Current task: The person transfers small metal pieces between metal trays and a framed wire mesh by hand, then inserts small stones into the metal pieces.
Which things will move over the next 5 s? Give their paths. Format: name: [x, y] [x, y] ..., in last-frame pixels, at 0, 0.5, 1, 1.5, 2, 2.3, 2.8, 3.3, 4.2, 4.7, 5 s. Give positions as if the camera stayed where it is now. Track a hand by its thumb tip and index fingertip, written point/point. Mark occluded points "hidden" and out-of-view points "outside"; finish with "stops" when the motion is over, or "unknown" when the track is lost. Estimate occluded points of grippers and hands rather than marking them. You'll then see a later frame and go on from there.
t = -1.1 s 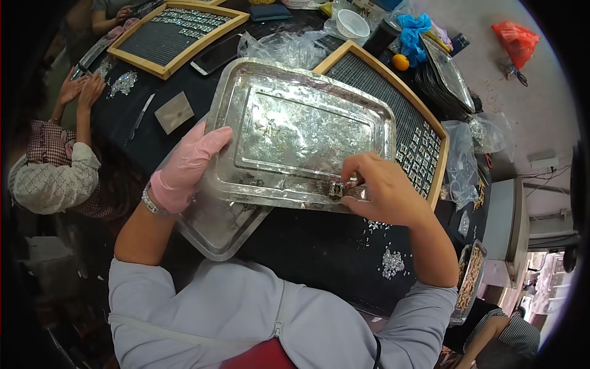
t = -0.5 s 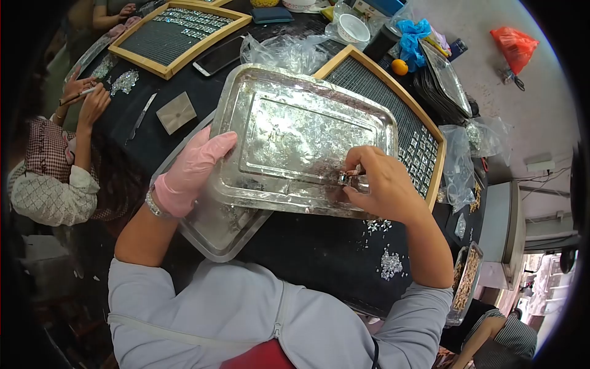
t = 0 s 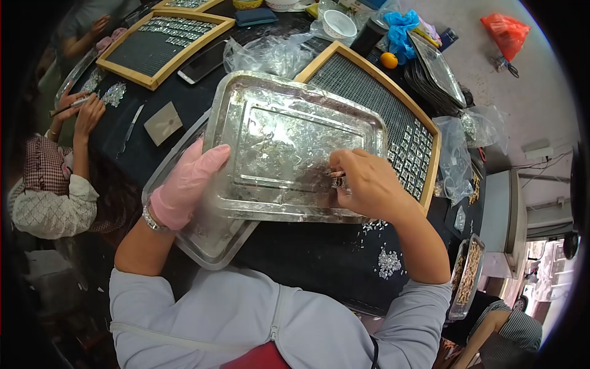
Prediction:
empty shiny metal tray: [297, 148] [289, 147] [288, 139] [311, 136] [453, 88] [440, 68] stops
small square metal piece: [338, 183] [409, 134] [404, 134] hidden hidden hidden hidden hidden hidden hidden hidden
thin stone-picking stick: [336, 174] [410, 126] [404, 128] hidden hidden hidden hidden [414, 216] [390, 255] [395, 260] [396, 258]
left hand: [228, 146]/[244, 137] [217, 139]/[231, 132] [215, 131]/[229, 125] [226, 124]/[244, 118] [158, 111]/[181, 90] [106, 150]/[124, 131] [143, 176]/[144, 167] [145, 181]/[144, 175] [239, 133]/[249, 128] [269, 140]/[289, 135] [270, 142]/[290, 135]
right hand: [344, 185]/[337, 163] [406, 140]/[411, 117] [402, 141]/[404, 123] [412, 150]/[408, 156] [482, 132]/[479, 132] [467, 99]/[461, 99] [459, 121]/[448, 122] [437, 186]/[410, 192] [407, 239]/[385, 243] [411, 246]/[387, 251] [410, 247]/[387, 251]

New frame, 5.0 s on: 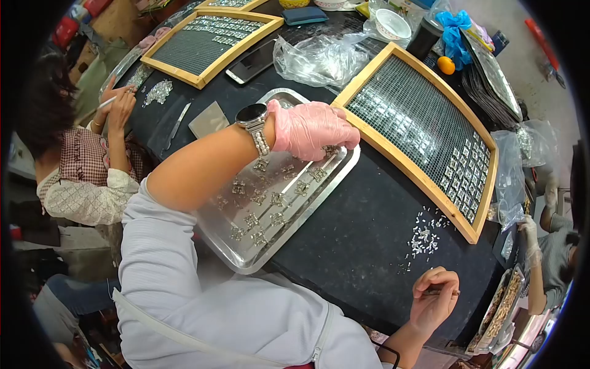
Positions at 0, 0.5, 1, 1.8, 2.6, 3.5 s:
small square metal piece: [330, 150] [330, 150] [330, 150] [329, 149] [309, 208] [380, 266]
thin stone-picking stick: [440, 292] [439, 295] [402, 236] [328, 145] [307, 206] [448, 251]
left hand: [323, 151]/[345, 144] [329, 155]/[335, 134] [323, 119]/[330, 112] [224, 184]/[246, 172] [273, 185]/[308, 184] [371, 248]/[391, 254]
right hand: [456, 281]/[432, 282] [457, 286]/[432, 284] [411, 282]/[412, 280] [334, 154]/[321, 134] [311, 213]/[298, 194] [449, 239]/[443, 244]

